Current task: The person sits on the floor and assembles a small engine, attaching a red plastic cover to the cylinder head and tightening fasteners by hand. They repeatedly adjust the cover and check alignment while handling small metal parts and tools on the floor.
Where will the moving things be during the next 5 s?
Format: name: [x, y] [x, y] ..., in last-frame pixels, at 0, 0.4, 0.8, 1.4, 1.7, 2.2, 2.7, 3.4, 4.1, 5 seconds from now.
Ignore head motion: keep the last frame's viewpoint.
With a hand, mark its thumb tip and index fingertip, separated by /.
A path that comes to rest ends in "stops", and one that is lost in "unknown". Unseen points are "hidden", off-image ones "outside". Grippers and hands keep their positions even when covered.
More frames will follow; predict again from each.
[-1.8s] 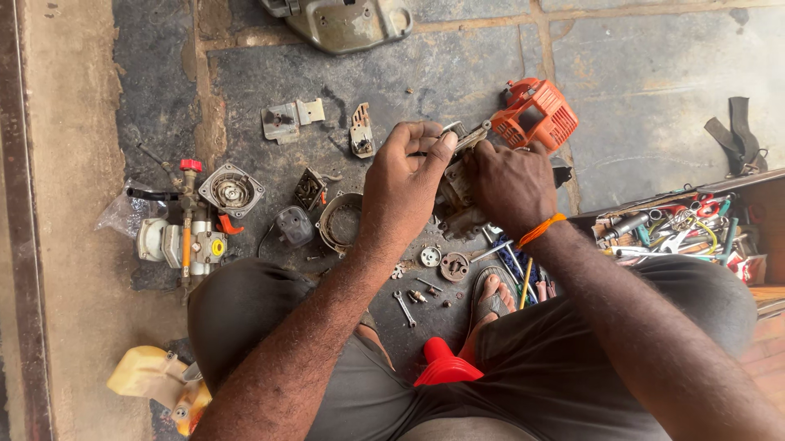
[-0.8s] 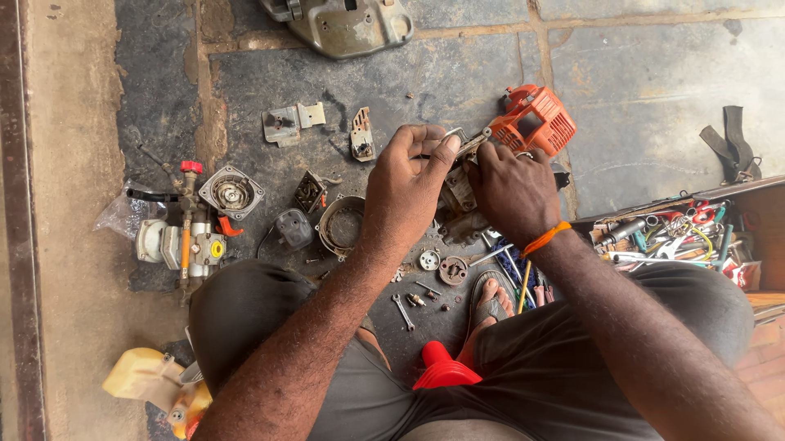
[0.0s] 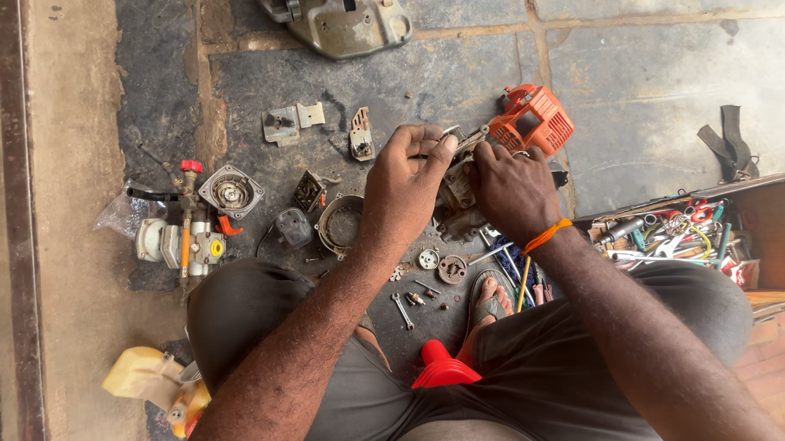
left hand: [452, 140]/[437, 135] [457, 140]/[441, 136] [456, 140]/[440, 136] [459, 138]/[442, 136] [455, 143]/[435, 136] [459, 223]/[416, 149] [452, 220]/[410, 149] [465, 229]/[412, 147] stops
right hand: [470, 169]/[487, 163] [474, 172]/[487, 167] [473, 169]/[490, 166] [474, 165]/[488, 164] [473, 172]/[488, 170] [483, 176]/[483, 162] [476, 171]/[487, 168] [474, 169]/[487, 163] [486, 172]/[485, 160] [471, 207]/[482, 195]

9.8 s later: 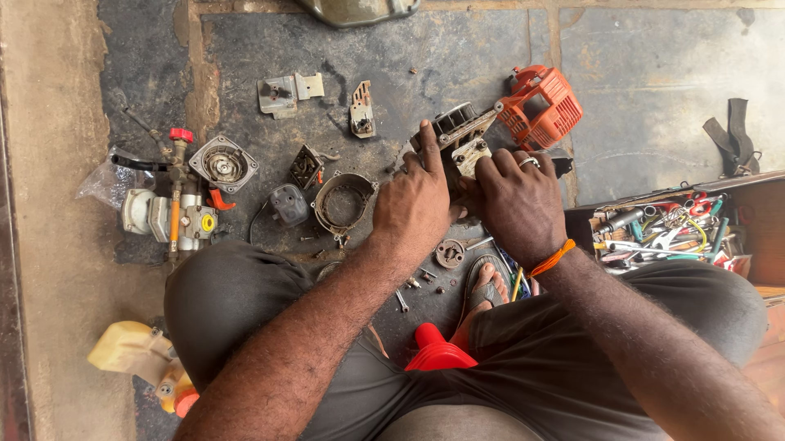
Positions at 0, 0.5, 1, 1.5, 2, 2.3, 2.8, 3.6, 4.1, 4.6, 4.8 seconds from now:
left hand: [462, 208]/[417, 122] [465, 207]/[418, 123] [463, 206]/[417, 121] [465, 206]/[418, 122] [465, 206]/[418, 120] [463, 206]/[418, 120] [463, 206]/[418, 118] [461, 206]/[416, 120] [460, 207]/[415, 120] [442, 211]/[394, 121] [438, 206]/[388, 111]
right hand: [464, 182]/[489, 180] [476, 189]/[488, 177] [473, 194]/[484, 178] [465, 185]/[490, 180] [473, 183]/[495, 181] [471, 191]/[492, 172] [468, 182]/[489, 176] [470, 192]/[485, 177] [464, 190]/[487, 175] [460, 190]/[483, 167] [620, 247]/[642, 186]

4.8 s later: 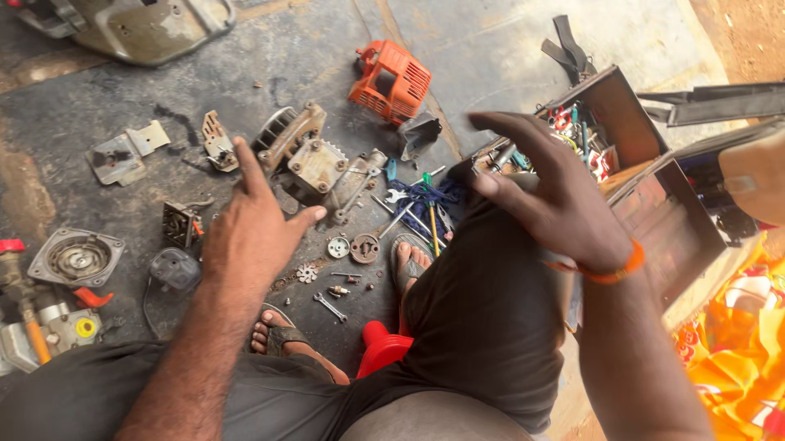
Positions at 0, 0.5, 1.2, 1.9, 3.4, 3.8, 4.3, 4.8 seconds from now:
small metal engine block with flywheel: [312, 160] [312, 160] [312, 160] [312, 160] [325, 152] stops
left hand: [323, 213]/[228, 139] [270, 195]/[161, 137] [43, 214]/[4, 198] [128, 347]/[130, 357] [313, 121]/[236, 97] [328, 147]/[270, 123] [316, 145]/[259, 132] [313, 145]/[256, 134]
right hand: [479, 192]/[479, 128] [570, 294]/[586, 285] [552, 296]/[547, 290] [464, 271]/[440, 266] [347, 185]/[356, 168] [352, 192]/[344, 173] [348, 182]/[357, 171] [346, 182]/[355, 172]

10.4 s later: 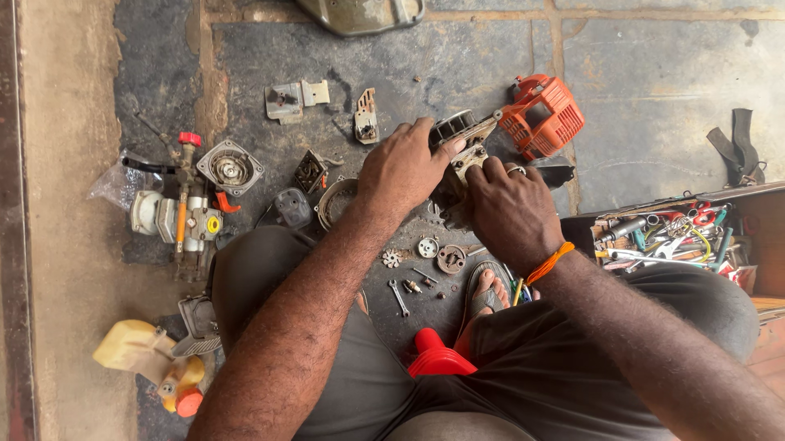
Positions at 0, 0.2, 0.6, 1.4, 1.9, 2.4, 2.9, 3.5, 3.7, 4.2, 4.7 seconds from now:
left hand: [457, 143]/[424, 122] [457, 144]/[424, 128] [457, 143]/[423, 128] [455, 119]/[414, 104] [453, 136]/[428, 116] [456, 142]/[436, 121] [457, 142]/[441, 124] [454, 142]/[435, 116] [459, 138]/[422, 103] [268, 218]/[247, 205] [174, 289]/[177, 276]
right hand: [470, 204]/[484, 182] [475, 199]/[478, 187] [479, 176]/[493, 165] [462, 176]/[467, 159] [479, 153]/[500, 155] [461, 166]/[473, 157] [462, 166]/[476, 151] [450, 161]/[470, 158] [519, 170]/[530, 146] [610, 351]/[601, 332] [414, 294]/[396, 270]

